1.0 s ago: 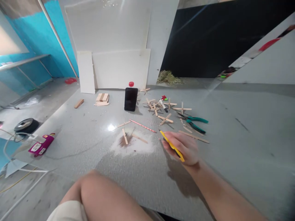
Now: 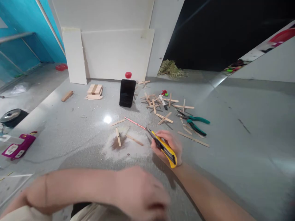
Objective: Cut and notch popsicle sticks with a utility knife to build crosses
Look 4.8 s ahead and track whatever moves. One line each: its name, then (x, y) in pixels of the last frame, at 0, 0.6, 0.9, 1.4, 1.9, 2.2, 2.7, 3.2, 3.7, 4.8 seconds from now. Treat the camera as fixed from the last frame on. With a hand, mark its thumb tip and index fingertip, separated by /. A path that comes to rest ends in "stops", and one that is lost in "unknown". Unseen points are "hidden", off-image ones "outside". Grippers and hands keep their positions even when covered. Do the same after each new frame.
yellow utility knife: (163, 147) (162, 138) (158, 132) (160, 135) (161, 136) (158, 135) (158, 138) (153, 135) (150, 134) (147, 135)
right hand: (152, 140)/(154, 136) (146, 130)/(147, 127) (145, 127)/(142, 125) (144, 131)/(144, 129) (143, 131)/(142, 130) (141, 130)/(139, 130) (141, 134)/(138, 132) (141, 132)/(139, 131) (142, 133)/(139, 131) (141, 134)/(136, 131)

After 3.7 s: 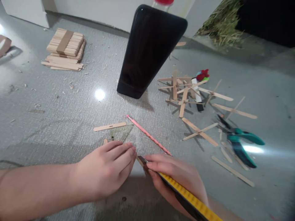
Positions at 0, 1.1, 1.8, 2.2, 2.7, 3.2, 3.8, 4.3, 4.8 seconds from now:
yellow utility knife: (181, 193) (173, 193) (173, 198) (174, 199) (183, 199) (177, 192) (171, 193) (173, 192) (175, 191)
left hand: (128, 166)/(137, 157) (131, 164)/(137, 156) (132, 178)/(133, 161) (131, 176)/(134, 159) (132, 180)/(134, 160) (133, 181)/(136, 160) (133, 182)/(135, 161) (134, 181)/(135, 160) (132, 186)/(135, 160)

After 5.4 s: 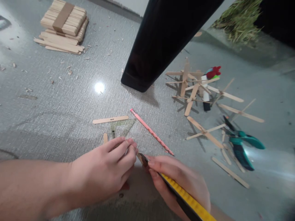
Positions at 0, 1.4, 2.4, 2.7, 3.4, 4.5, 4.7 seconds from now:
yellow utility knife: (179, 193) (176, 196) (179, 194) (176, 195) (171, 195) (174, 200) (175, 204)
right hand: (156, 169)/(149, 167) (155, 174)/(149, 170) (155, 169)/(148, 166) (153, 169)/(146, 166) (153, 169)/(144, 169) (156, 172)/(143, 169) (156, 174)/(144, 172)

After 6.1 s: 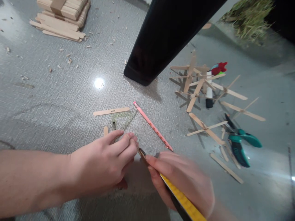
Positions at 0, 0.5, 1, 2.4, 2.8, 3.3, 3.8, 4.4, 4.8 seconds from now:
yellow utility knife: (175, 193) (174, 194) (182, 192) (182, 194) (180, 194) (172, 197) (177, 199) (180, 195) (175, 198)
left hand: (128, 183)/(132, 151) (126, 184)/(131, 152) (126, 185)/(134, 151) (127, 186)/(131, 154) (127, 185)/(131, 153) (126, 186)/(130, 154) (125, 191)/(128, 156) stops
right hand: (154, 166)/(145, 162) (155, 167)/(146, 164) (159, 164)/(149, 163) (158, 165)/(148, 164) (155, 165)/(146, 163) (152, 168)/(143, 164) (158, 172)/(148, 170) (155, 167)/(146, 164) (155, 171)/(145, 167)

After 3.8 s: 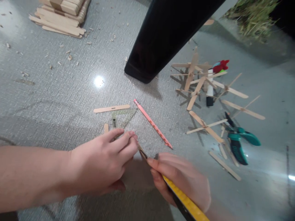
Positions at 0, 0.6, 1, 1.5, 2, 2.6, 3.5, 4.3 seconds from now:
yellow utility knife: (176, 193) (180, 190) (174, 193) (181, 191) (180, 189) (174, 191) (215, 192) (224, 195)
wooden popsicle stick: (142, 153) (142, 153) (142, 153) (142, 153) (142, 153) (142, 153) (144, 158) (132, 167)
left hand: (125, 186)/(128, 153) (125, 185)/(130, 152) (125, 185)/(129, 152) (125, 184)/(131, 151) (126, 185)/(132, 151) (127, 184)/(133, 151) (135, 165)/(134, 164) (133, 162)/(141, 158)
right hand: (158, 168)/(148, 166) (155, 163)/(146, 160) (155, 167)/(146, 163) (160, 166)/(150, 164) (156, 162)/(147, 161) (153, 165)/(144, 163) (176, 162)/(174, 155) (180, 159)/(173, 155)

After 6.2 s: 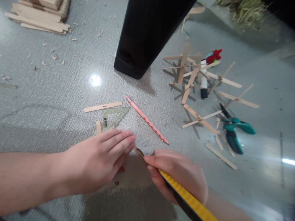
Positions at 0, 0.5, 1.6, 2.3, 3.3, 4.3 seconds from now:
yellow utility knife: (177, 190) (176, 194) (179, 193) (171, 198) (180, 192) (175, 191)
left hand: (125, 163)/(134, 146) (125, 167)/(134, 144) (125, 174)/(133, 145) (124, 175)/(132, 144) stops
right hand: (154, 163)/(145, 163) (154, 167)/(145, 166) (153, 166)/(145, 165) (152, 170)/(143, 167) (154, 168)/(146, 165) (153, 167)/(143, 165)

